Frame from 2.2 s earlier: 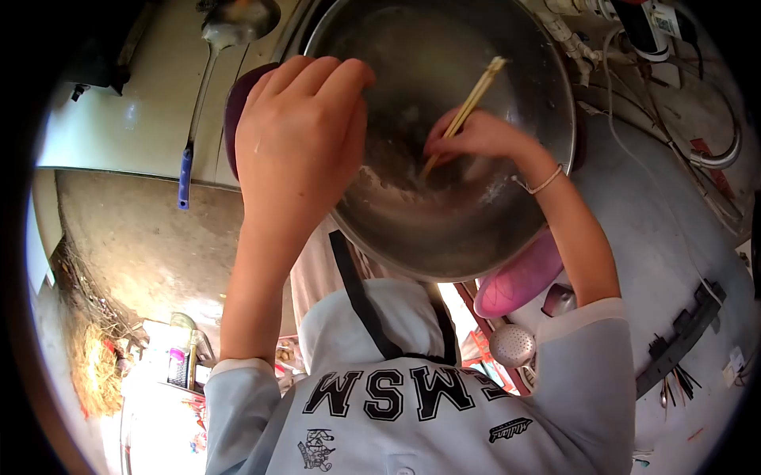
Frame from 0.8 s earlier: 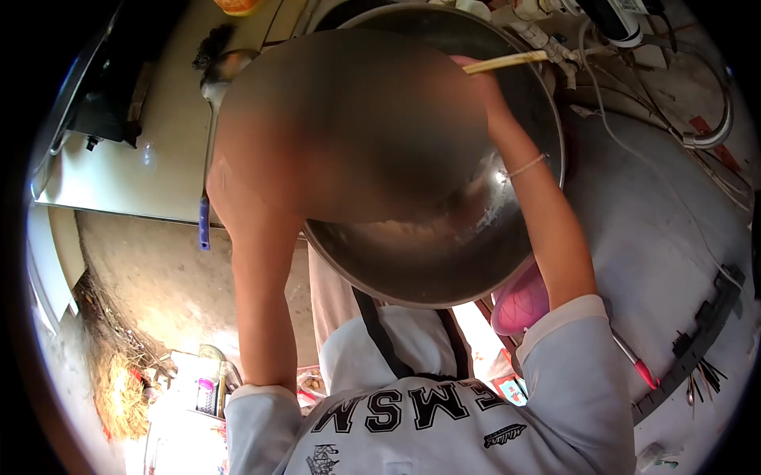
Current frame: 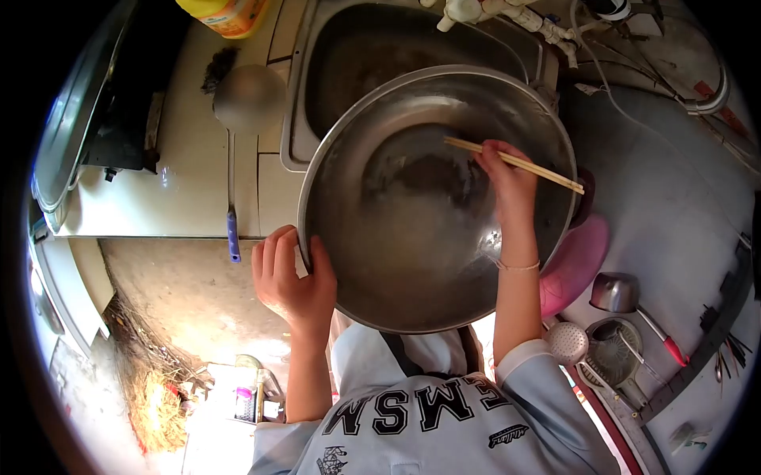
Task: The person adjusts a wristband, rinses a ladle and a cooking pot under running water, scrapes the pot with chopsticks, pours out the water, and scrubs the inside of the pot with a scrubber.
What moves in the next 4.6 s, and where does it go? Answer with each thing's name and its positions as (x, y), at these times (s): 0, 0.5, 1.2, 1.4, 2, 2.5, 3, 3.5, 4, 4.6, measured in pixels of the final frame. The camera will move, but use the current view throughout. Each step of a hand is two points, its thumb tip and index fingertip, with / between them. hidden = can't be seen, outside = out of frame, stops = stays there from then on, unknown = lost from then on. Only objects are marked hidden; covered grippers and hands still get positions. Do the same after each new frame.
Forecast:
pair of wooden chopsticks: (515, 163) (508, 164) (505, 178) (518, 213) (488, 199) (485, 203) (464, 212) (451, 219) (487, 215) (492, 217)
left hand: (307, 239)/(300, 233) (310, 239)/(302, 235) (311, 272)/(301, 273) (326, 276)/(314, 278) (340, 277)/(324, 278) (340, 281)/(328, 281) (346, 283)/(332, 284) (353, 284)/(337, 284) stops
right hand: (485, 147)/(482, 144) (465, 142)/(467, 145) (476, 154)/(489, 162) (444, 154)/(455, 162) (455, 147)/(455, 140) (441, 156)/(443, 150) (434, 171)/(429, 164) (420, 178)/(412, 168) (439, 176)/(438, 169) (471, 167)/(470, 153)

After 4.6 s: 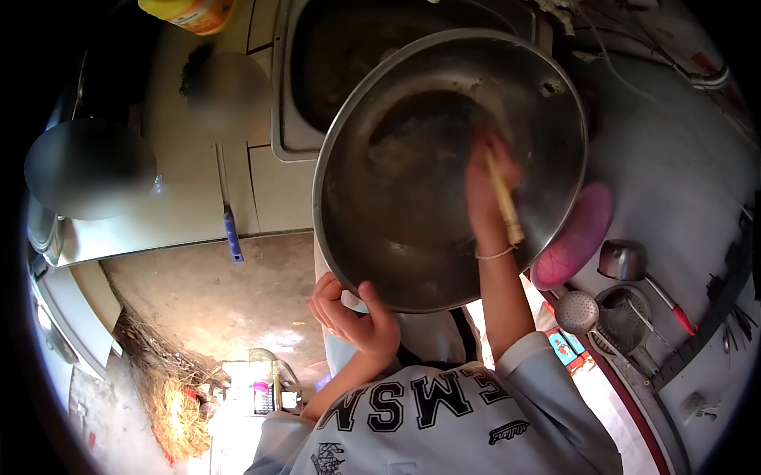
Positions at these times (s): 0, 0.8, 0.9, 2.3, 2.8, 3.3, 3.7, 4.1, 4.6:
steel wok with purple handles: (448, 171) (448, 172) (447, 171) (472, 163) (485, 172) (481, 169) (469, 170) (466, 168) (474, 170)
pair of wooden chopsticks: (502, 192) (443, 244) (483, 203) (491, 234) (494, 225) (477, 217) (490, 238) (489, 235) (498, 251)
left hand: (365, 279)/(345, 278) (364, 280)/(344, 277) (364, 279)/(345, 279) (398, 286)/(393, 290) (409, 292)/(399, 307) (405, 290)/(394, 309) (396, 287)/(385, 306) (394, 284)/(382, 306) (402, 288)/(386, 313)
right hand: (476, 142)/(474, 128) (397, 203)/(402, 199) (426, 170)/(432, 165) (435, 182)/(444, 179) (453, 178)/(451, 161) (438, 201)/(430, 180) (436, 204)/(428, 193) (439, 214)/(427, 208) (443, 234)/(427, 229)

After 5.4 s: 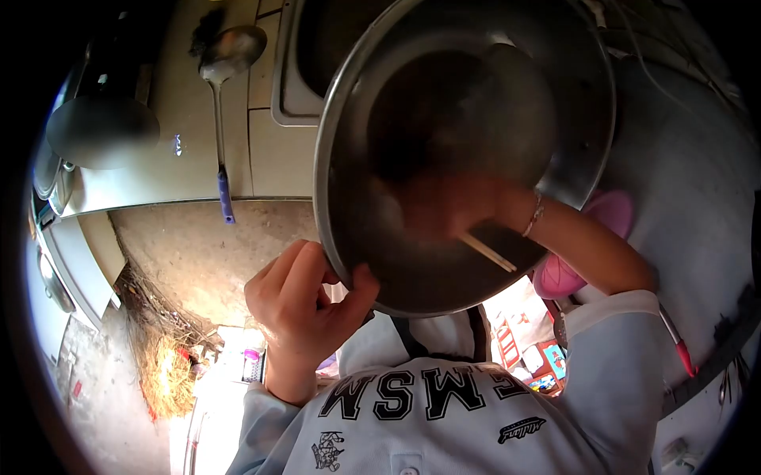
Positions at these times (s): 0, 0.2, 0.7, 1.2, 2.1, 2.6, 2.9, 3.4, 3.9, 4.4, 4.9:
steel wok with purple handles: (461, 140) (458, 139) (449, 136) (443, 137) (397, 159) (382, 136) (386, 131) (391, 131) (397, 136) (395, 135) (386, 137)
pair of wooden chopsticks: (482, 247) (483, 244) (475, 207) (466, 218) (483, 221) (454, 230) (449, 174) (432, 158) (418, 149) (416, 149) (421, 117)
left hand: (353, 263)/(328, 288) (355, 261)/(327, 284) (344, 251)/(323, 265) (338, 254)/(318, 268) (333, 299)/(323, 293) (390, 291)/(392, 293) (409, 288)/(410, 290) (425, 295)/(425, 287) (429, 298)/(431, 286) (430, 297)/(434, 287) (431, 307)/(433, 293)
right hand: (425, 217)/(409, 205) (435, 193)/(424, 186) (437, 182)/(429, 169) (427, 160)/(427, 152) (451, 163)/(460, 162) (418, 171)/(426, 167) (417, 111)/(421, 105) (376, 98)/(375, 96) (348, 113)/(351, 111) (344, 108)/(346, 108) (360, 81)/(362, 84)

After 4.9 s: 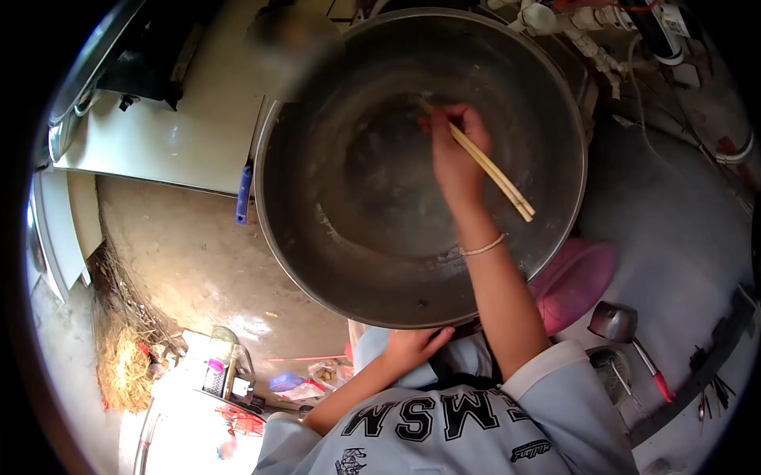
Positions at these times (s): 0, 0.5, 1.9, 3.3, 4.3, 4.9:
pair of wooden chopsticks: (479, 158) (496, 152) (402, 193) (390, 177) (404, 144) (363, 161)
left hand: (446, 331)/(449, 319) (244, 228)/(170, 182) (277, 202)/(252, 141) (276, 196)/(260, 150) stops
right hand: (433, 113)/(433, 116) (475, 88)/(480, 89) (334, 167)/(335, 163) (341, 234)/(345, 235) (321, 192)/(322, 191) (332, 234)/(333, 234)

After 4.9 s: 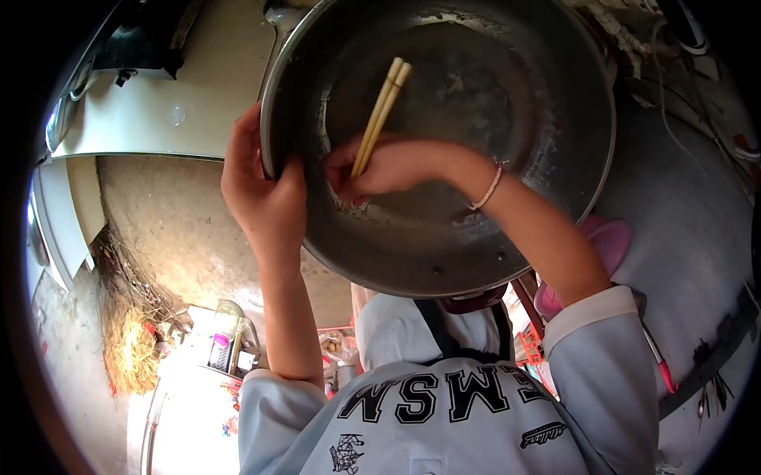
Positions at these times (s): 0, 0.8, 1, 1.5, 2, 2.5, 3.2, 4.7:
steel wok with purple handles: (436, 135) (436, 135) (436, 138) (435, 140) (434, 141) (449, 137) (449, 132) (613, 182)
pair of wooden chopsticks: (380, 119) (436, 110) (458, 126) (446, 156) (464, 144) (475, 199) (562, 183) hidden
left hand: (287, 152)/(269, 105) (293, 157)/(262, 105) (285, 156)/(268, 107) (283, 154)/(267, 109) (284, 153)/(268, 107) (285, 153)/(268, 108) (282, 135)/(266, 115) (458, 99)/(462, 73)
right hand: (345, 197)/(347, 197) (347, 139)/(348, 133) (428, 199)/(432, 192) (449, 206)/(455, 203) (480, 183)/(481, 176) (464, 230)/(471, 229) (561, 179)/(561, 191) (670, 277)/(682, 275)

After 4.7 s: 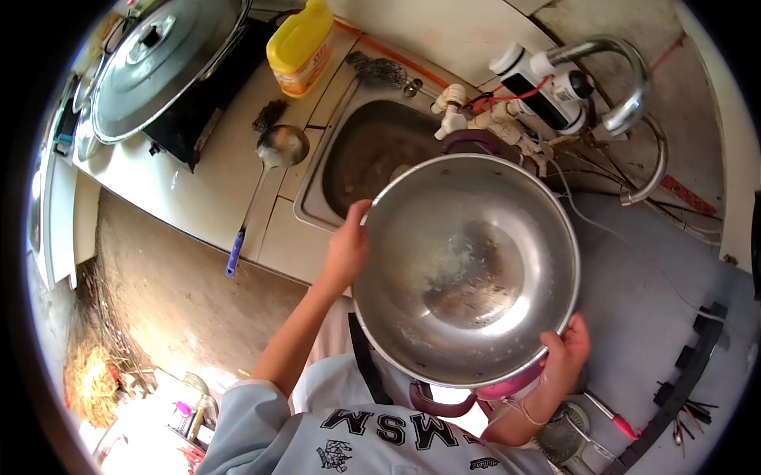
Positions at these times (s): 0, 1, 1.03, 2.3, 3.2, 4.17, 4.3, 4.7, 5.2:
steel wok with purple handles: (466, 271) (476, 267) (477, 267) (485, 263) (444, 228) (435, 228) stops
water heater faucet with curved chrome spout: (589, 77) (589, 77) (589, 77) (589, 77) (589, 77) (575, 67) (571, 70) (557, 72) (548, 64)
left hand: (363, 229)/(368, 211) (410, 227)/(420, 218) (411, 227)/(420, 219) (416, 221)/(429, 215) (434, 128)/(439, 119) (417, 213)/(420, 203) (410, 215)/(412, 209) (416, 199)/(422, 187) (432, 214)/(439, 181)
right hand: (545, 333)/(557, 328) (539, 278)/(549, 282) (539, 275)/(549, 280) (559, 271)/(570, 281) (464, 327)/(465, 328) (601, 81)/(592, 83) (613, 90)/(596, 86) (627, 110)/(606, 94) (600, 82)/(593, 81)

